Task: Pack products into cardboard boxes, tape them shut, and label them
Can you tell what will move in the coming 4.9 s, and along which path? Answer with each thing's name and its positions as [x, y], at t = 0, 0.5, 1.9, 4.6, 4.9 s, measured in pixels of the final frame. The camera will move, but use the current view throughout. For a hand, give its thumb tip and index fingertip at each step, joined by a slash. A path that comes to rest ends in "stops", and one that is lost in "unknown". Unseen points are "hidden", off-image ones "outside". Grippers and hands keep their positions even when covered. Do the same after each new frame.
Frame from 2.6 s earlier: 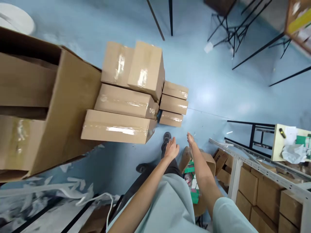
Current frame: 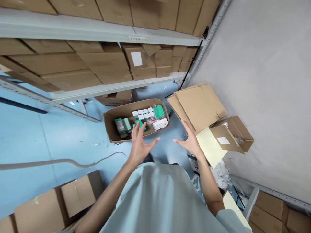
green product box with pink picture: [142, 125] [142, 125] [136, 124] outside outside
left hand: [160, 137]/[146, 122] [128, 133]/[96, 120] [139, 125]/[130, 120] unknown
right hand: [173, 139]/[181, 119] [135, 133]/[138, 109] [135, 129]/[145, 126] outside outside

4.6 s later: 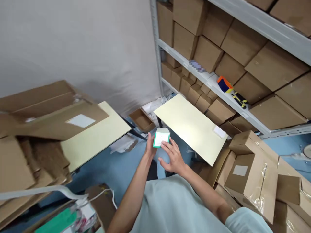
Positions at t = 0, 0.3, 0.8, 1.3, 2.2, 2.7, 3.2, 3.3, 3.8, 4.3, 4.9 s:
green product box with pink picture: [161, 138] [177, 119] [186, 107] [186, 109] [189, 114] [181, 106] [179, 100] [179, 101] [180, 102] [185, 102] [185, 105]
right hand: [159, 159]/[157, 145] [174, 135]/[181, 123] [194, 113]/[195, 115] [194, 115]/[191, 118] [187, 115]/[185, 118] [179, 107]/[182, 112] [179, 101]/[189, 102] [179, 101]/[188, 101] [180, 102]/[187, 103] [184, 103]/[190, 104] [185, 105]/[192, 108]

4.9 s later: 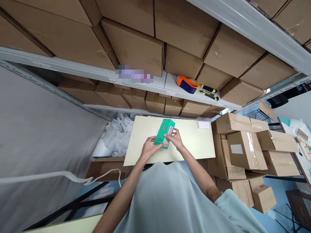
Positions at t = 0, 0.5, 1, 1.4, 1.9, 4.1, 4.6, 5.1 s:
green product box with pink picture: [164, 133] [165, 138] [160, 136] [160, 139] [160, 137] [161, 138] [160, 138] [161, 143]
left hand: [164, 144]/[159, 138] [161, 148]/[161, 145] [160, 146]/[151, 141] [156, 147]/[157, 146] [158, 146]/[152, 141] [161, 149]/[154, 144] [152, 143]/[152, 144] [149, 134]/[151, 135]
right hand: [165, 135]/[173, 128] [167, 141]/[169, 131] [159, 140]/[167, 133] [162, 141]/[165, 134] [159, 139]/[167, 131] [162, 135]/[170, 121] [164, 133]/[169, 126] [163, 152]/[163, 149]

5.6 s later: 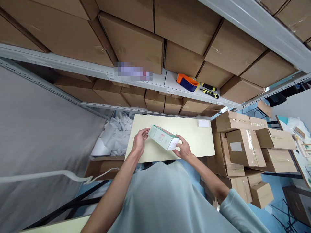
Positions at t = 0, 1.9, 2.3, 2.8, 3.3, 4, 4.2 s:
green product box with pink picture: [163, 138] [143, 125] [140, 123] stops
right hand: [170, 149]/[176, 146] [140, 116]/[142, 113] [135, 125]/[138, 119] [114, 179]/[112, 171] outside outside outside

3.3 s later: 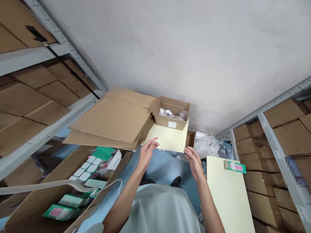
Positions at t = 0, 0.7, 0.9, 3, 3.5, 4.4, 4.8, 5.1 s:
brown cardboard shipping box: [117, 116] [123, 117] [124, 118] [232, 205] [233, 214] outside [241, 214] [235, 205]
left hand: [156, 143]/[158, 139] [90, 137]/[90, 139] [99, 136]/[98, 139] [226, 174]/[228, 165] [239, 181]/[243, 176] [273, 202]/[266, 196] [277, 192]/[269, 188] [270, 193]/[265, 190]
right hand: [189, 152]/[188, 148] [122, 137]/[130, 137] [118, 136]/[128, 137] outside outside outside outside outside

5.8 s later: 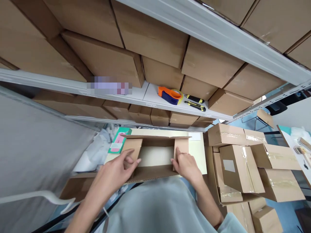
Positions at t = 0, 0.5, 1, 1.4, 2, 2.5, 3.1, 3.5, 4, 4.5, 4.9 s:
orange and blue tape dispenser: [170, 95] [170, 95] [170, 95] [170, 95] [170, 95] [170, 95] [170, 95] [170, 95] [170, 95] [166, 95] [164, 93]
left hand: [137, 161]/[133, 155] [120, 168]/[126, 158] [129, 157]/[115, 138] [128, 162]/[131, 150] [129, 153]/[130, 149] [133, 154]/[130, 154] [134, 156]/[130, 153] [137, 156]/[131, 153] [136, 151]/[137, 147] [159, 107]/[163, 104] [148, 114]/[152, 110]
right hand: [173, 159]/[176, 151] [182, 161]/[181, 157] [184, 155]/[192, 135] [187, 157]/[188, 144] [188, 152]/[190, 146] [185, 153]/[186, 149] [186, 155]/[185, 149] [184, 153]/[183, 149] [183, 151]/[182, 139] [169, 98]/[169, 94] [163, 102]/[164, 96]

